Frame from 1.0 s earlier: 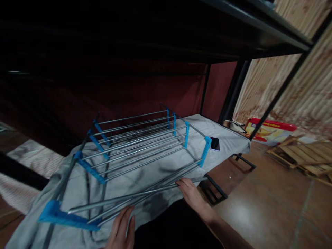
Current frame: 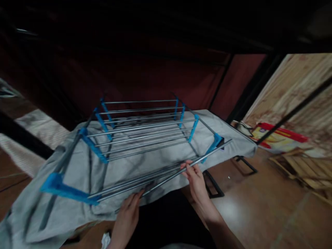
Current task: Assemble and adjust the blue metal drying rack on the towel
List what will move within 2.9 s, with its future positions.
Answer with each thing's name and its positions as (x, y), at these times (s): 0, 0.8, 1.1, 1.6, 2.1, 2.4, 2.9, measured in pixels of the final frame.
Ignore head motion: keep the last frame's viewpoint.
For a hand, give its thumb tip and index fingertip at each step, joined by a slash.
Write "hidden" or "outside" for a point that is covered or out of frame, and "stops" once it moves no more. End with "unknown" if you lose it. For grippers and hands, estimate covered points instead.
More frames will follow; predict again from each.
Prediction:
silver metal rod: (186, 168) (182, 174) (183, 176) (183, 175) (181, 178) (180, 180) (168, 182)
left hand: (139, 202)/(145, 191) (137, 201)/(136, 194) (139, 199)/(137, 195) (137, 198)/(138, 191) (133, 201)/(139, 191) (133, 199)/(139, 193) (130, 201)/(134, 196)
right hand: (189, 166)/(188, 164) (201, 164)/(202, 166) (203, 166)/(202, 167) (201, 166)/(201, 166) (202, 169)/(203, 170) (201, 171)/(201, 170) (198, 170)/(200, 169)

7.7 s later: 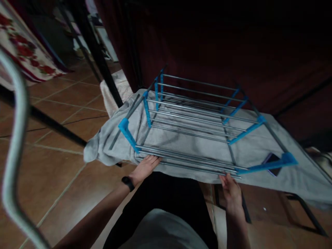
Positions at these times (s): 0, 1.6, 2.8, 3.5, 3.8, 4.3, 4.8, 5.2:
silver metal rod: (195, 169) (174, 164) (193, 168) (167, 140) (189, 123) (191, 164) (185, 164) (183, 164)
left hand: (156, 164)/(162, 160) (148, 157)/(150, 158) (176, 161)/(175, 159) (172, 140)/(176, 141) (197, 132)/(203, 130) (209, 170)/(212, 171) (173, 165)/(174, 164) (150, 161)/(150, 159)
right hand: (228, 175)/(229, 178) (231, 173)/(230, 177) (216, 175)/(215, 175) (199, 177)/(195, 183) (206, 171)/(202, 170) (230, 172)/(225, 165) (225, 169)/(224, 172) (226, 169)/(228, 176)

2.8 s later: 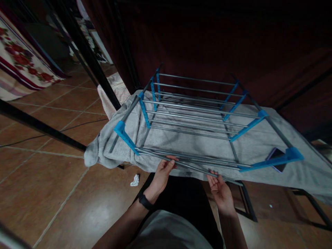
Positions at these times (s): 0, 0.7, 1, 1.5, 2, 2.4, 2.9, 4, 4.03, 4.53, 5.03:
silver metal rod: (193, 168) (164, 141) (183, 123) (190, 164) (185, 164) (183, 164) stops
left hand: (175, 162)/(175, 160) (168, 142)/(173, 142) (192, 133)/(199, 130) (209, 170)/(213, 170) (173, 165)/(175, 164) (149, 163)/(150, 161) (149, 164)/(149, 161) (147, 162)/(145, 160) stops
right hand: (218, 173)/(217, 173) (200, 176)/(196, 183) (206, 171)/(202, 170) (231, 171)/(225, 163) (226, 167)/(226, 170) (227, 167)/(230, 174) (225, 167)/(226, 174) (221, 169)/(221, 171) (222, 169)/(221, 171) (211, 171)/(209, 164) (211, 170)/(208, 167)

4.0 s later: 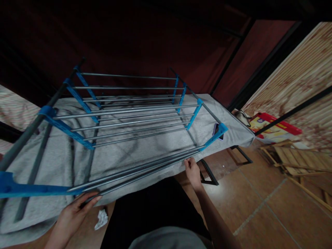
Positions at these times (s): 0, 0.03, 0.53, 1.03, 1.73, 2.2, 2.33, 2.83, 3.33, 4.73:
silver metal rod: (146, 174) (146, 174) (147, 174) (148, 174) (155, 174) (156, 174) (156, 174) (155, 175) (155, 174) (157, 172)
left hand: (99, 199)/(99, 196) (99, 199)/(99, 196) (99, 198)/(100, 195) (101, 197)/(99, 194) (94, 195)/(89, 199) (94, 194)/(90, 198) (93, 193)/(90, 198) (93, 194)/(90, 199) stops
right hand: (185, 160)/(186, 163) (186, 161)/(186, 162) (178, 166)/(175, 161) (178, 166)/(175, 164) (180, 171)/(178, 166) (181, 171)/(178, 166) (180, 171)/(178, 165) (180, 172)/(177, 165) stops

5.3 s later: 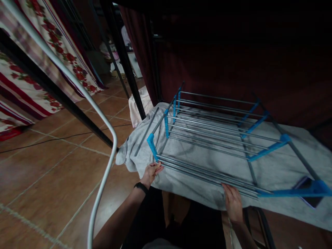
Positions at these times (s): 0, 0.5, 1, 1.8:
right hand: (227, 195)/(221, 184) (226, 193)/(222, 184) (231, 191)/(228, 186) (228, 189)/(225, 185)

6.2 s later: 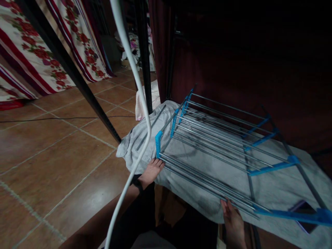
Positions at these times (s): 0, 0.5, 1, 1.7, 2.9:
left hand: (161, 168)/(165, 169) (162, 169)/(168, 170) (160, 169)/(165, 167) (158, 165)/(161, 164) (162, 162)/(159, 160)

